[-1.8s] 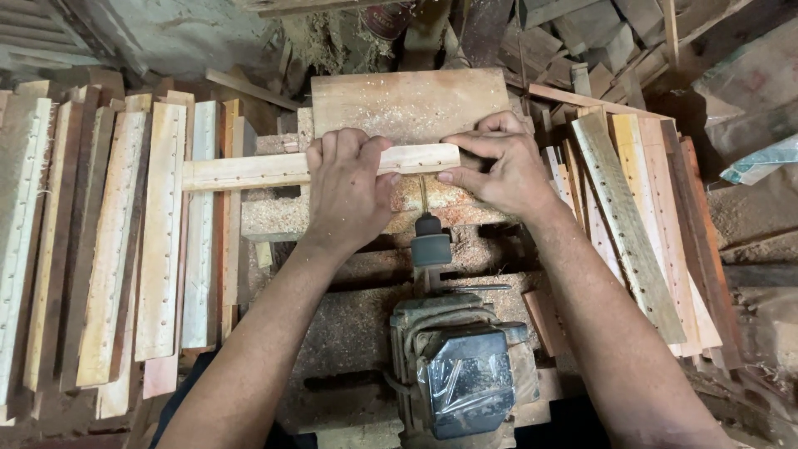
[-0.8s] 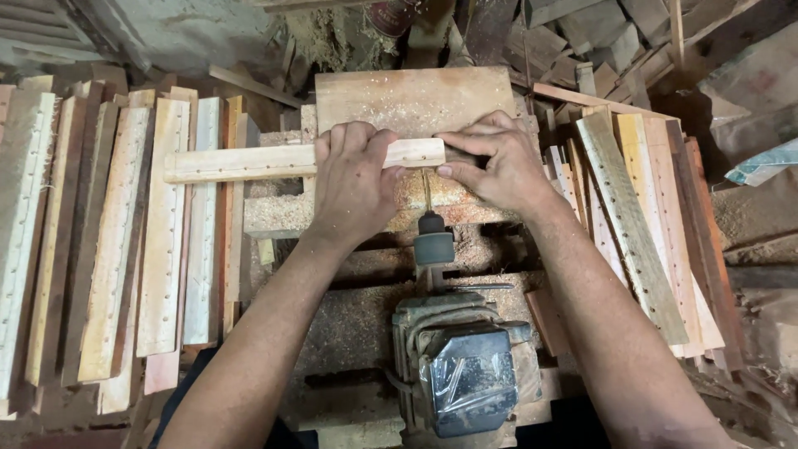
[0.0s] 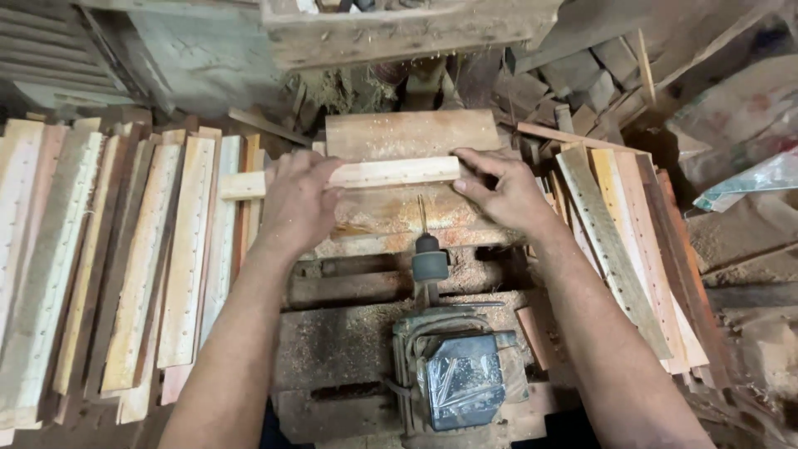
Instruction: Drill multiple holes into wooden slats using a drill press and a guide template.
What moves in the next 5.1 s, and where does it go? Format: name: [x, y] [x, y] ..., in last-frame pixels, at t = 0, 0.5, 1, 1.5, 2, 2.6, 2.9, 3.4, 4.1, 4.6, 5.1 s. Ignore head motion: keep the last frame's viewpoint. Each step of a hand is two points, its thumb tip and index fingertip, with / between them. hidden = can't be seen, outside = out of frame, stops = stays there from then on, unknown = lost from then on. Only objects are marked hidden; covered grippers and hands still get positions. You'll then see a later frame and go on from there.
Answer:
pale wooden slat with a row of holes: [339, 176] [591, 186] [680, 267] [642, 258] stops
pale wooden slat with a yellowish end: [187, 251] [187, 251] [187, 251] [187, 251] [184, 247] [202, 238] [309, 199] [492, 175] [504, 179] [507, 180] [510, 183]
left hand: [340, 199]/[341, 169] [535, 217]/[562, 164] [633, 317]/[636, 279] [434, 233]/[420, 185] [199, 291]/[168, 291] [165, 345]/[139, 319] [219, 266]/[186, 230] [391, 199]/[393, 165] [402, 200]/[407, 174] [412, 201]/[412, 174] [413, 201]/[416, 180]
right hand: [456, 189]/[458, 154] [575, 220]/[586, 199] [646, 284]/[651, 269] [499, 231]/[505, 194] [259, 271]/[237, 242] [165, 335]/[136, 298] [243, 266]/[214, 225] [436, 195]/[429, 163] [451, 195]/[461, 164] [456, 195]/[468, 171] [457, 198]/[472, 175]

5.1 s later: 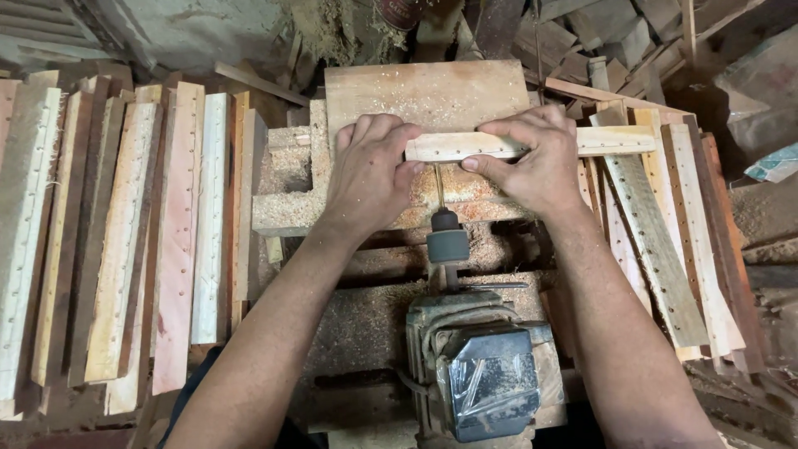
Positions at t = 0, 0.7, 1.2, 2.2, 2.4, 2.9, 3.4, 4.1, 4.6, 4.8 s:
pale wooden slat with a yellowish end: [530, 143] [528, 143] [515, 139] [493, 137] [493, 139] [492, 145] [473, 137] [476, 145] [450, 139] [452, 142]
left hand: [415, 164]/[419, 139] [415, 165]/[416, 138] [413, 165]/[408, 136] [409, 163]/[404, 133] [409, 164]/[403, 137] [410, 170]/[404, 142] [396, 161]/[402, 129] [412, 163]/[406, 141] [405, 162]/[401, 131] [412, 162]/[403, 134]

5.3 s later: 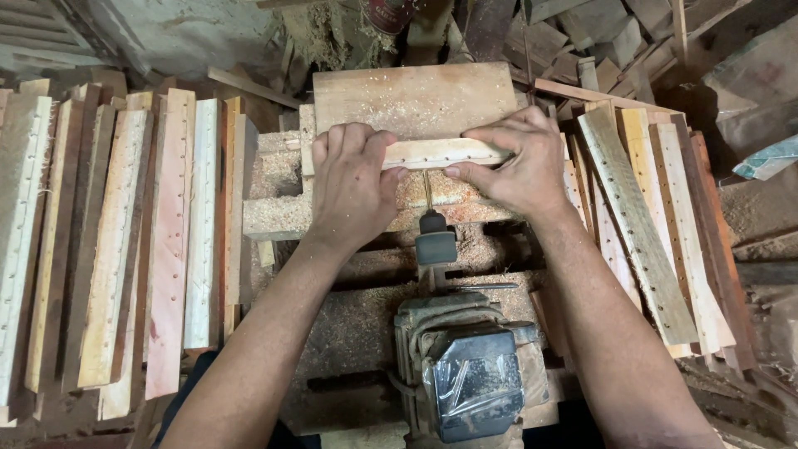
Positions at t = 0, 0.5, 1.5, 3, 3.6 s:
pale wooden slat with a yellowish end: [435, 153] [411, 144] [395, 147] [369, 151] [368, 159]
left hand: [399, 170]/[393, 146] [388, 166]/[389, 135] [386, 167]/[377, 139] [401, 167]/[393, 140] [409, 173]/[396, 140]
right hand: [453, 167]/[471, 138] [454, 160]/[474, 129] [450, 164]/[471, 119] [452, 165]/[465, 133] [452, 173]/[464, 132]

